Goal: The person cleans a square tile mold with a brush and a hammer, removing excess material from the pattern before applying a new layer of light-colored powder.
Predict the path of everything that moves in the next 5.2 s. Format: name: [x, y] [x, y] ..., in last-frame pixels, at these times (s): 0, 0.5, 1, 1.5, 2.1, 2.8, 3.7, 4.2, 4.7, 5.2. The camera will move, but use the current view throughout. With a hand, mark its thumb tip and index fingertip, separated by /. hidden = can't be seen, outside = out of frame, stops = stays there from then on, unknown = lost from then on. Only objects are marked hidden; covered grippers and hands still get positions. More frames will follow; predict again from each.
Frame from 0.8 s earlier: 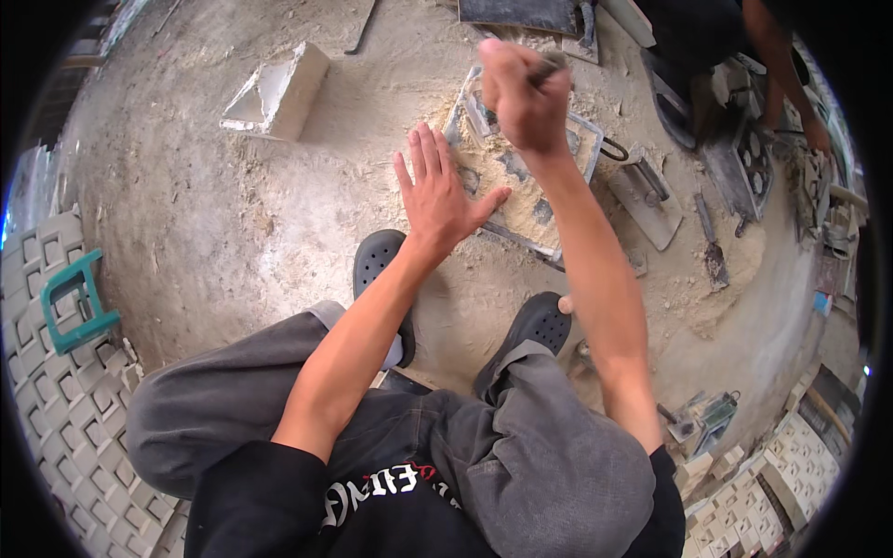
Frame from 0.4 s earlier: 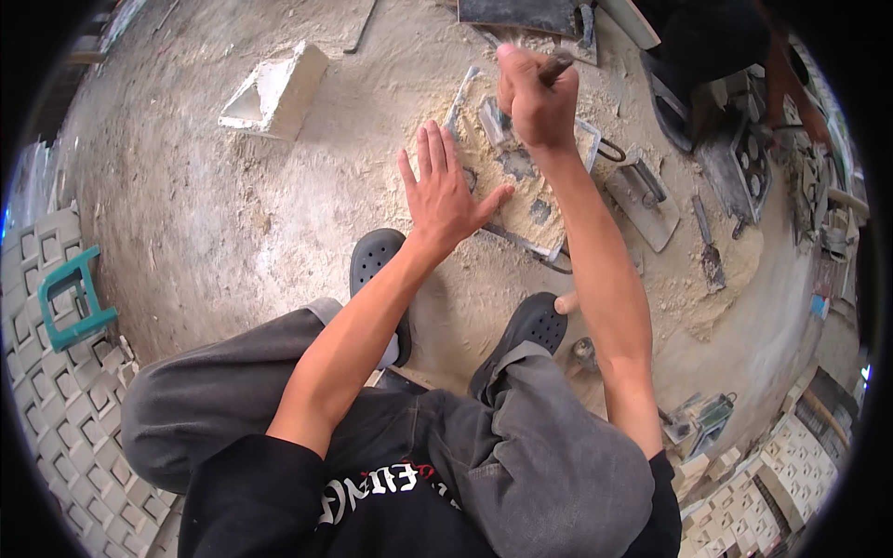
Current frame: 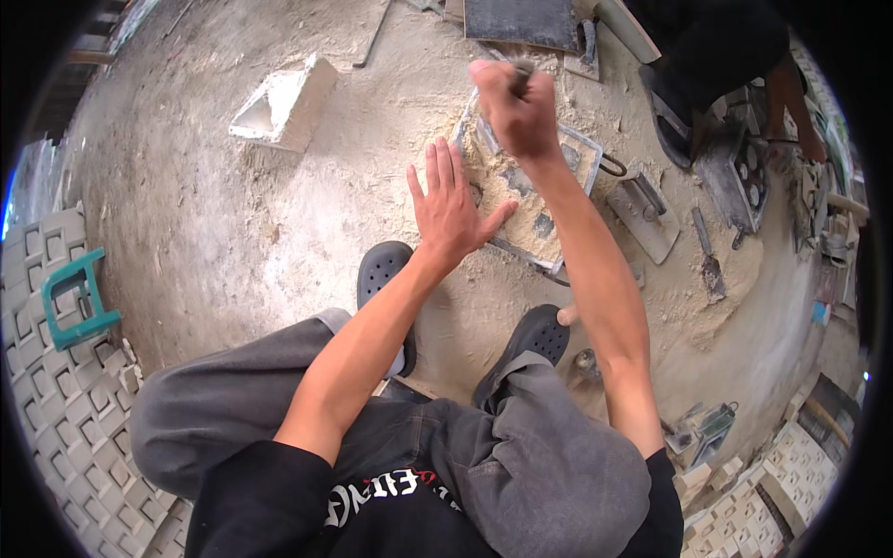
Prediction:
metal tamper with green neck: [505, 103] [582, 128] [514, 123] [529, 119] [503, 99] [545, 131] [627, 155] [497, 122] [518, 138] [504, 110]
left hand: [514, 206]/[450, 145] [534, 193]/[470, 131] [521, 197]/[456, 134] [521, 197]/[455, 131] [515, 196]/[457, 133] [496, 182]/[468, 130] [524, 184]/[491, 122] [517, 203]/[462, 155] [517, 200]/[456, 141] [520, 195]/[460, 136]
right hand: [490, 67]/[502, 115] [589, 81]/[588, 129] [484, 82]/[497, 124] [508, 76]/[514, 122] [480, 54]/[498, 98] [525, 86]/[522, 123] [647, 105]/[641, 157] [459, 84]/[472, 117] [502, 96]/[510, 142] [476, 66]/[497, 110]

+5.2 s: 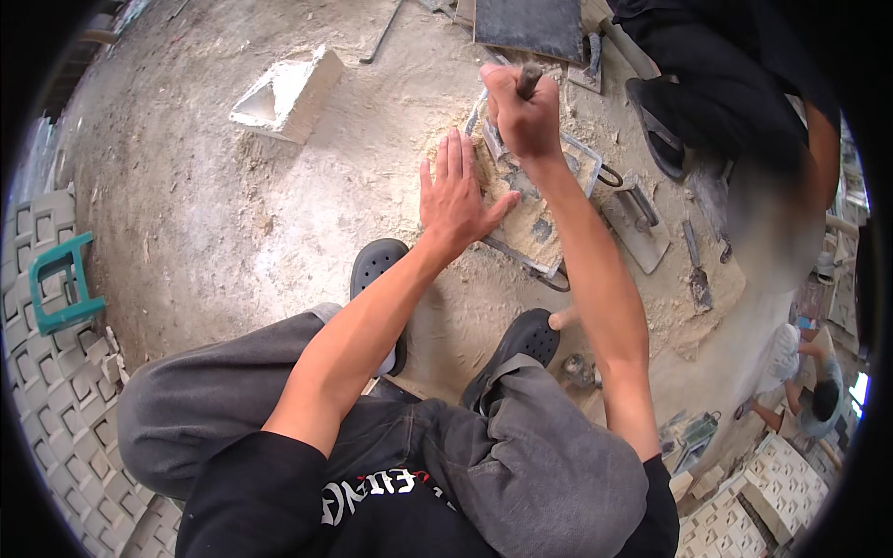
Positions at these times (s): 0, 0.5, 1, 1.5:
metal tamper with green neck: [511, 112] [515, 110] [540, 117] [594, 141]
left hand: [517, 196]/[460, 136] [497, 191]/[451, 137] [482, 174]/[442, 125] [514, 180]/[506, 124]
right hand: [486, 67]/[504, 112] [499, 70]/[510, 119] [515, 69]/[522, 113] [617, 93]/[603, 133]

